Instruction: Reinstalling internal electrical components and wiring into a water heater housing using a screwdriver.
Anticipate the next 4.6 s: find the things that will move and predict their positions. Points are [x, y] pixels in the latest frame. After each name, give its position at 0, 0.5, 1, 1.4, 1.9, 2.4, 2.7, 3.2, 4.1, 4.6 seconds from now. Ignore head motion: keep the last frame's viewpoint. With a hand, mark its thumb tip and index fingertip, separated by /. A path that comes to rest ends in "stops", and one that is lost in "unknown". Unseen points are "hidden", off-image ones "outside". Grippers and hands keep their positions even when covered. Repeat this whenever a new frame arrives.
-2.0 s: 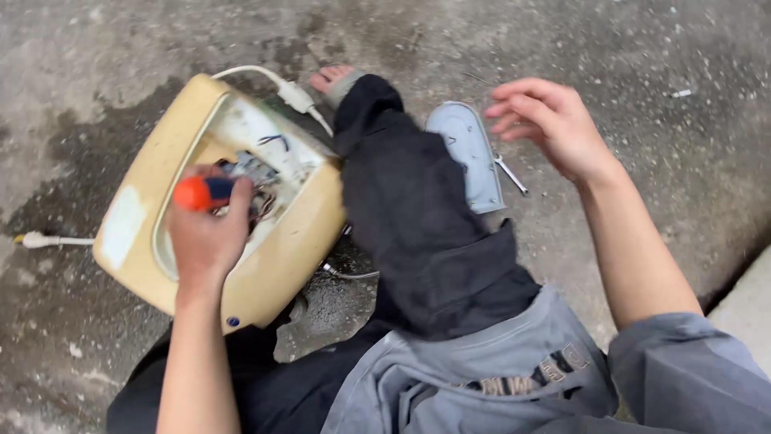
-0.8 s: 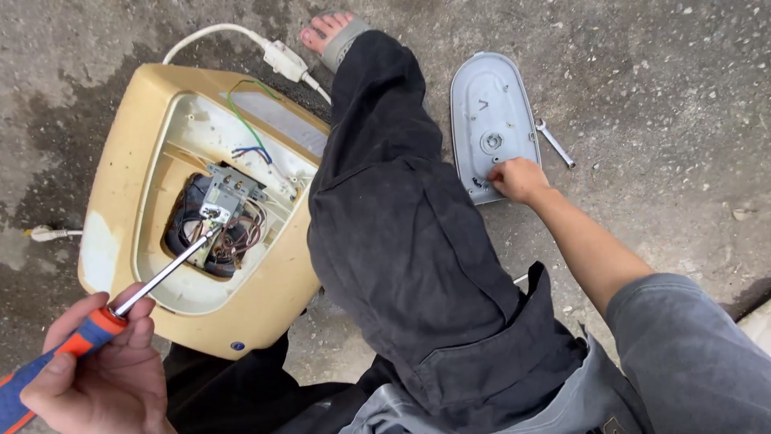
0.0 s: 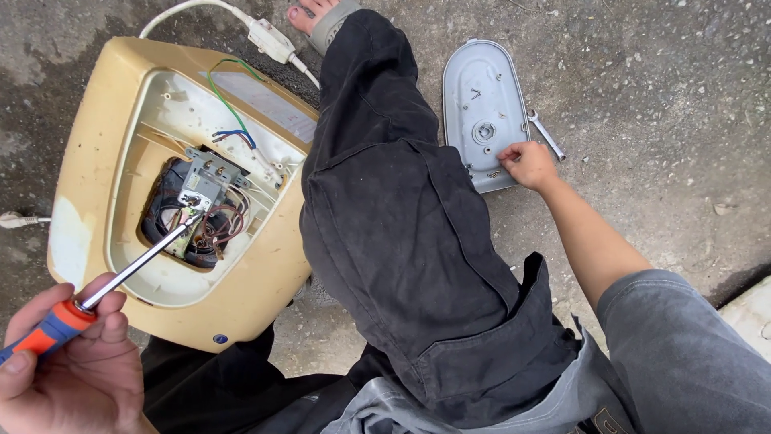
orange and blue screwdriver: [66, 319] [77, 317] [54, 314] [35, 317] outside outside outside outside outside outside
small metal screw: hidden hidden hidden hidden hidden [143, 213] [161, 213] [177, 211] hidden hidden
left hand: [21, 350]/[60, 284] [33, 346]/[69, 282] [41, 329]/[54, 293] [7, 330]/[25, 291] outside outside outside outside [12, 325]/[49, 331] [7, 338]/[36, 341]
right hand: [507, 163]/[502, 161] [498, 177]/[504, 177] [540, 129]/[534, 131] [545, 146]/[535, 150] [606, 49]/[600, 41] [157, 210]/[135, 204] [171, 214]/[166, 210] [180, 208]/[176, 202] [171, 212]/[163, 201] [161, 209]/[155, 199]

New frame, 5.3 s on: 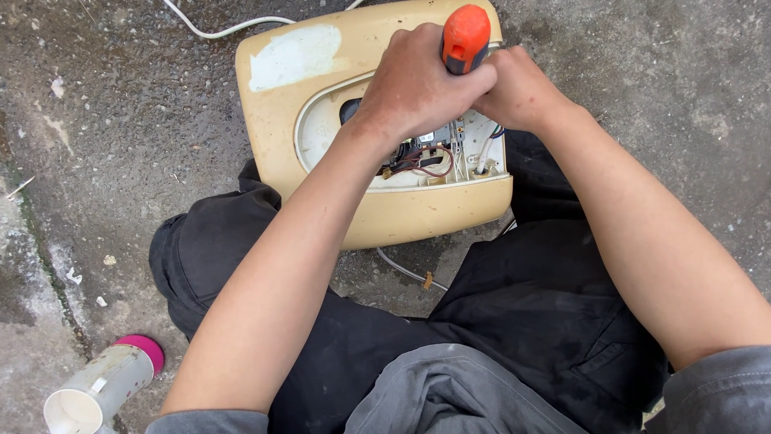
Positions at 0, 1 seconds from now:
orange and blue screwdriver: [463, 54] [476, 40]
left hand: [477, 78]/[464, 88] [477, 69]/[483, 19]
right hand: [476, 101]/[479, 93] [479, 59]/outside

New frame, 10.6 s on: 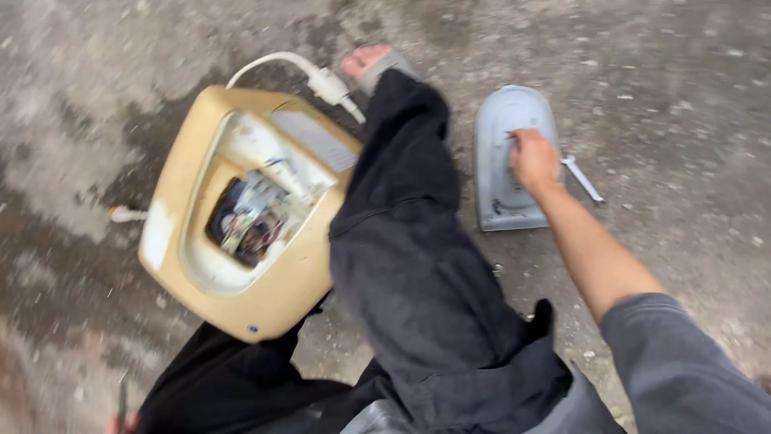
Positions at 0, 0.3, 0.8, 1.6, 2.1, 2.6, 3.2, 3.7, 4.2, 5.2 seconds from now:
orange and blue screwdriver: [123, 404] outside outside [49, 376] [44, 384] [34, 332] hidden hidden outside [66, 360]
blue and brown power wires: [281, 164] [281, 164] [281, 164] [281, 164] [281, 164] [281, 164] [281, 164] [281, 164] [281, 164] [234, 209]
left hand: [112, 416]/[115, 407] [153, 426]/[147, 426] outside [55, 371]/[83, 361] [59, 385]/[93, 377] [78, 326]/[98, 319] unknown
right hand: [517, 146]/[512, 138] [520, 117]/[522, 114] [333, 60]/[329, 49] [192, 245]/[175, 210] [136, 294]/[133, 269] [332, 134]/[325, 102] [524, 161]/[522, 157] [508, 194]/[510, 194] [522, 176]/[531, 182] [215, 235]/[220, 235]

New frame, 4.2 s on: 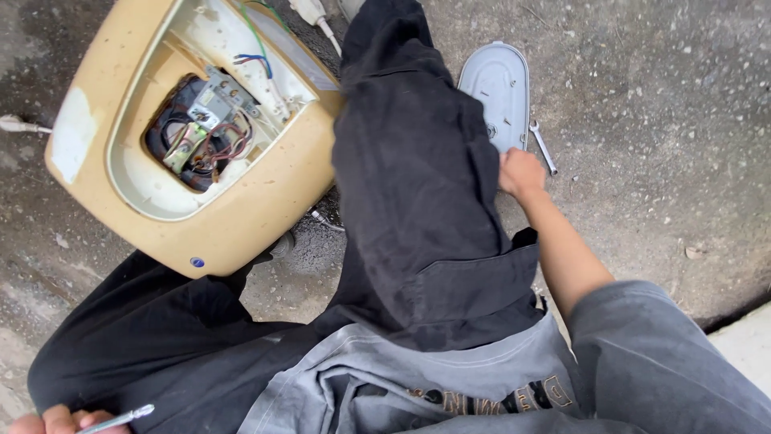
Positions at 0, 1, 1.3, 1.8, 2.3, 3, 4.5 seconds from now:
orange and blue screwdriver: [108, 424] outside outside outside outside outside outside
blue and brown power wires: [254, 61] [209, 125] [209, 135] [183, 153] [196, 149] [220, 145] [240, 134]
left hand: outside outside outside outside outside/[5, 252] outside/[29, 271] outside/[16, 251]
right hand: [505, 156]/[509, 164] [187, 147]/[194, 148] [186, 142]/[192, 147] [174, 108]/[189, 127] [187, 157]/[205, 158] [196, 162]/[194, 156] [175, 182]/[180, 178]

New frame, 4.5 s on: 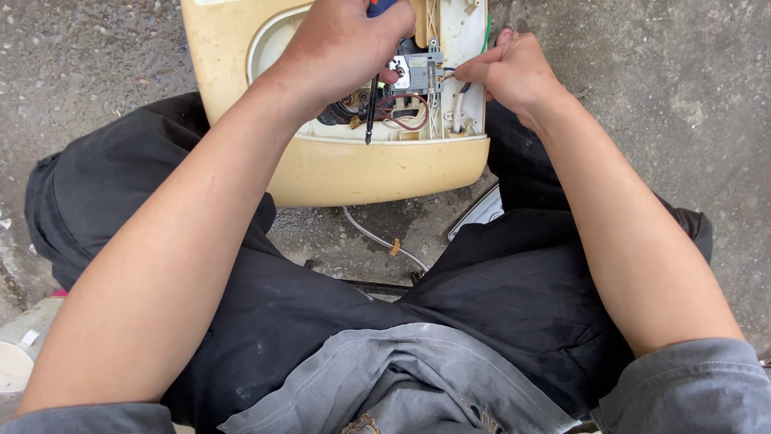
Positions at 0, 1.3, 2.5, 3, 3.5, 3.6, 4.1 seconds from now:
orange and blue screwdriver: [378, 24] [407, 18] hidden [374, 207] [354, 216] [349, 217] [334, 230]
blue and brown power wires: [458, 75] [539, 81] stops
small black cable clamp: hidden hidden [543, 238] [613, 248] [738, 266] outside [590, 143]
left hand: [405, 17]/[412, 17] [432, 24]/[433, 26] unknown
right hand: [460, 74]/[459, 73] [491, 62]/[487, 47] [561, 248]/[566, 247] [562, 238]/[558, 238] [702, 241]/[697, 246] outside [595, 157]/[593, 132]

